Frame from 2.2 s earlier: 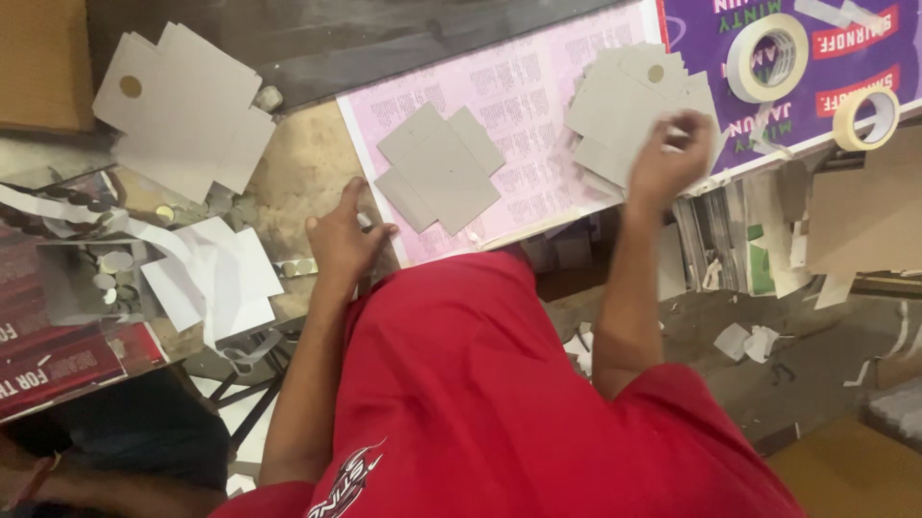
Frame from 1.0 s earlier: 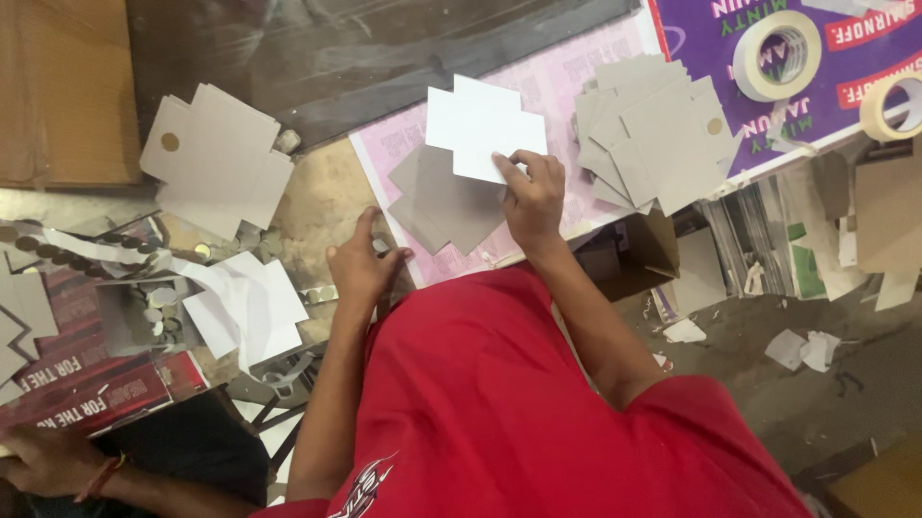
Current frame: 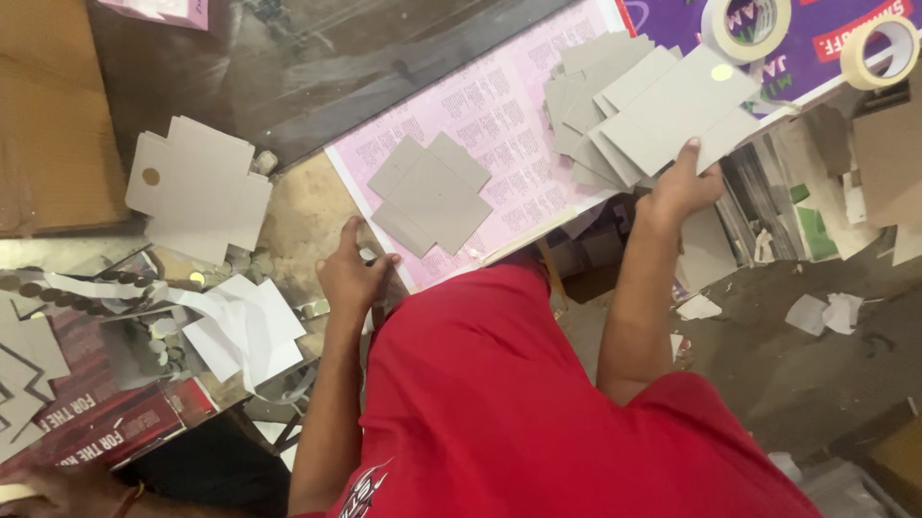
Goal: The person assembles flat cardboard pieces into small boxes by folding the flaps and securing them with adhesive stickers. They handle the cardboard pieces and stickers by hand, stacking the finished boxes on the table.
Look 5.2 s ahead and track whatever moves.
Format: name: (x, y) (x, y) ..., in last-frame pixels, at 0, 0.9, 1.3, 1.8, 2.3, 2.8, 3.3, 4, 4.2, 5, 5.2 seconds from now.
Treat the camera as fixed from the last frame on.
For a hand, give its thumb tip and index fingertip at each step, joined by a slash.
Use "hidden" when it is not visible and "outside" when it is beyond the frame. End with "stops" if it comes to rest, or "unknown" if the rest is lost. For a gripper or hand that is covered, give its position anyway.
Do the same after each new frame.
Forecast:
bunch of flat cardboard box blanks: (677, 112) (540, 83) (547, 85) (515, 106) (569, 98) (618, 106) (617, 105) (614, 101) (613, 101) (534, 61) (578, 79)
right hand: (700, 136)/(693, 132) (544, 164)/(546, 138) (549, 158)/(554, 141) (529, 174)/(532, 164) (595, 114)/(611, 101) (643, 128)/(639, 129) (639, 131)/(639, 133) (641, 120)/(645, 127) (646, 120)/(651, 120) (512, 110)/(522, 103) (579, 93)/(593, 90)

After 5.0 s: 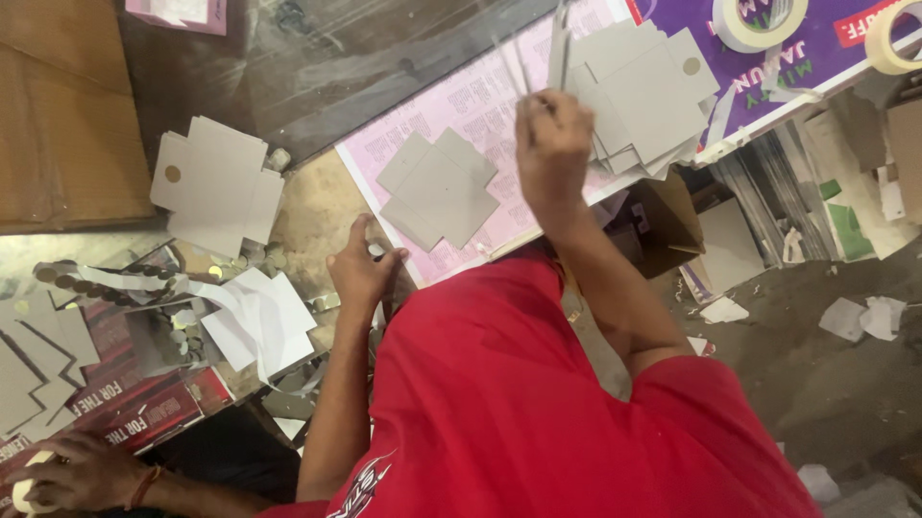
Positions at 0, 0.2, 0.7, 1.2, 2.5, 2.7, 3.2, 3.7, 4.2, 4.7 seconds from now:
bunch of flat cardboard box blanks: (539, 55) (586, 72) (632, 85) (621, 94) stops
short strip of round gold stickers: (326, 302) (326, 302) (334, 295) (358, 290) (424, 270) (422, 254) (424, 280) (402, 244) (387, 254) (408, 248)
left hand: (406, 253)/(371, 218) (406, 253)/(372, 217) (383, 217)/(361, 190) (394, 217)/(374, 179) (421, 233)/(432, 239) (417, 229)/(436, 217) (440, 270)/(439, 269) (435, 227)/(428, 213) (428, 224)/(432, 216) (423, 234)/(429, 228)
right hand: (519, 105)/(528, 98) (587, 86)/(601, 82) (680, 110)/(719, 86) (427, 228)/(429, 213) (456, 212)/(453, 211) (453, 211)/(450, 209) (503, 152)/(502, 149) (451, 203)/(445, 160) (450, 200)/(443, 174) (448, 203)/(446, 185)

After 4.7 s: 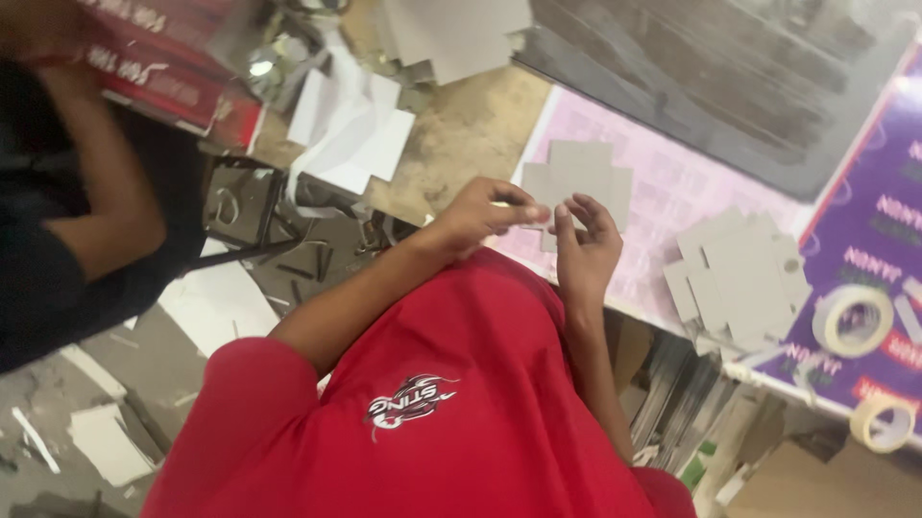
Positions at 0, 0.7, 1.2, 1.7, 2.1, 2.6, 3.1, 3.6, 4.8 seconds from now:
short strip of round gold stickers: (533, 216) (534, 215) (538, 229) (499, 193) (478, 183) (504, 188) (501, 193) (509, 189) (559, 193)
single round gold sticker: (552, 220) (553, 219) (549, 235) (613, 211) (603, 167) (592, 167) (589, 164) (585, 157) (585, 157)
left hand: (534, 214)/(535, 213) (539, 215)/(540, 218) (549, 245)/(548, 227) (537, 205)/(517, 190) (519, 182)/(500, 177) (534, 190)/(522, 183) (532, 195)/(516, 192) (486, 162)/(508, 104) (551, 202)/(549, 215)
right hand: (563, 212)/(573, 199) (547, 223)/(554, 209) (567, 232)/(561, 225) (605, 218)/(617, 196) (608, 167)/(635, 149) (597, 165)/(614, 157) (593, 157)/(610, 163) (545, 175)/(538, 182) (569, 213)/(588, 177)

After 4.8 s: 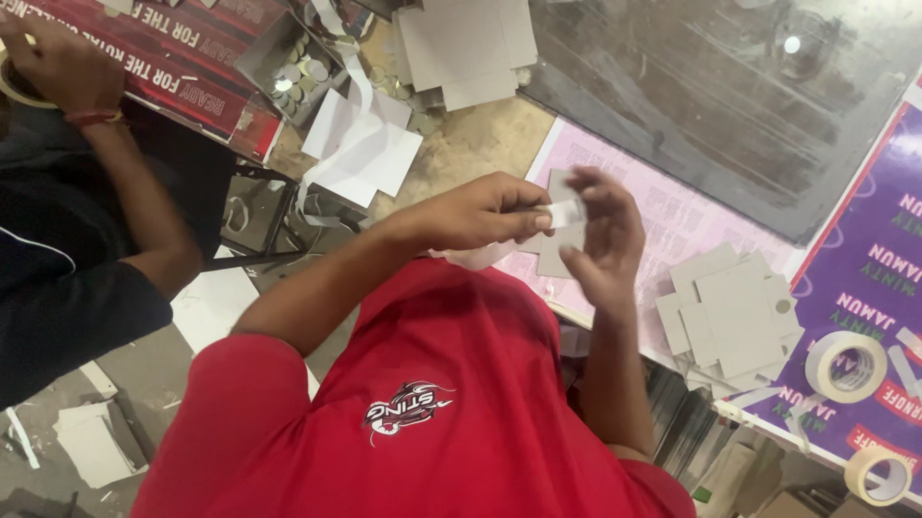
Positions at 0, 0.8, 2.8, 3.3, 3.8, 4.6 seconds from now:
short strip of round gold stickers: (555, 216) (411, 131) (622, 142) (450, 131) (715, 49) outside
long strip of round gold stickers: (356, 79) (356, 79) outside (510, 27) (393, 182) (720, 218)
left hand: (547, 224)/(544, 237) (393, 105)/(423, 112) outside unknown
right hand: (563, 235)/(583, 201) (575, 200)/(549, 188) (552, 164)/(562, 140) (457, 122)/(448, 116) (682, 44)/(637, 54) outside

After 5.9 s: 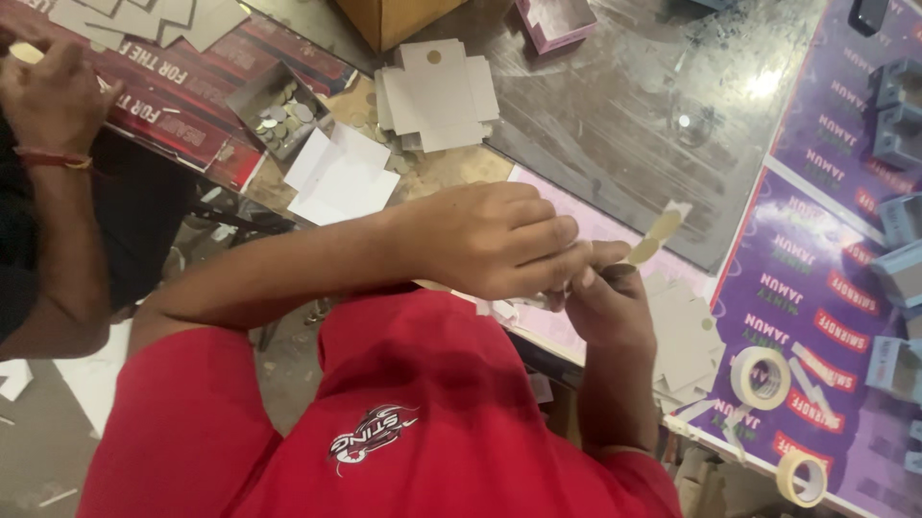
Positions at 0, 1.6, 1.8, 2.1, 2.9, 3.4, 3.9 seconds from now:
long strip of round gold stickers: (540, 299) (667, 314) (667, 342) (670, 322) (602, 235) (572, 208) (542, 243)
left hand: (556, 270)/(571, 243) (559, 335)/(562, 324) (526, 371)/(534, 359) (558, 410)/(547, 383) (613, 251)/(618, 237) (544, 235)/(576, 209) (504, 221)/(512, 211)
right hand: (586, 265)/(572, 267) (888, 299)/(842, 288) (846, 271)/(810, 267) (728, 248)/(706, 246) (538, 293)/(517, 262) (529, 251)/(516, 247) (541, 259)/(537, 237)

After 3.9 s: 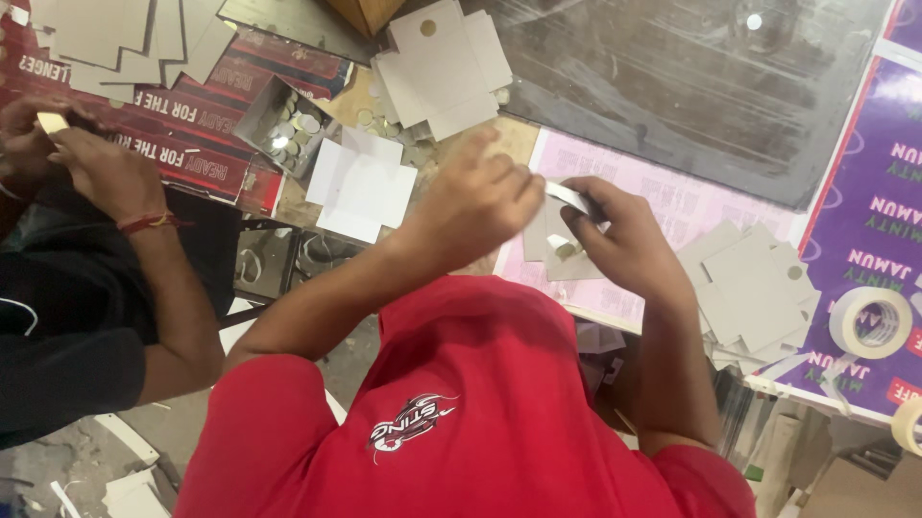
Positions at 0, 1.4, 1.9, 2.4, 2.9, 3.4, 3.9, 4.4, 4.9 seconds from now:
long strip of round gold stickers: (568, 204) (585, 168) (599, 172) (592, 186) (598, 174) (579, 141) (479, 135) (253, 95) (287, 98)
left hand: (523, 192)/(530, 180) (568, 237)/(605, 179) (590, 224)/(599, 189) (562, 261)/(590, 186) (622, 222)/(633, 152) (537, 232)/(544, 209) (488, 149)/(469, 102) (202, 59)/(207, 49) (286, 82)/(263, 73)
right hand: (572, 218)/(566, 195) (611, 183)/(598, 148) (620, 173)/(607, 145) (600, 185)/(610, 142) (613, 180)/(616, 151) (695, 54)/(660, 60) (501, 123)/(469, 123) (439, 156)/(414, 158) (492, 182)/(470, 176)

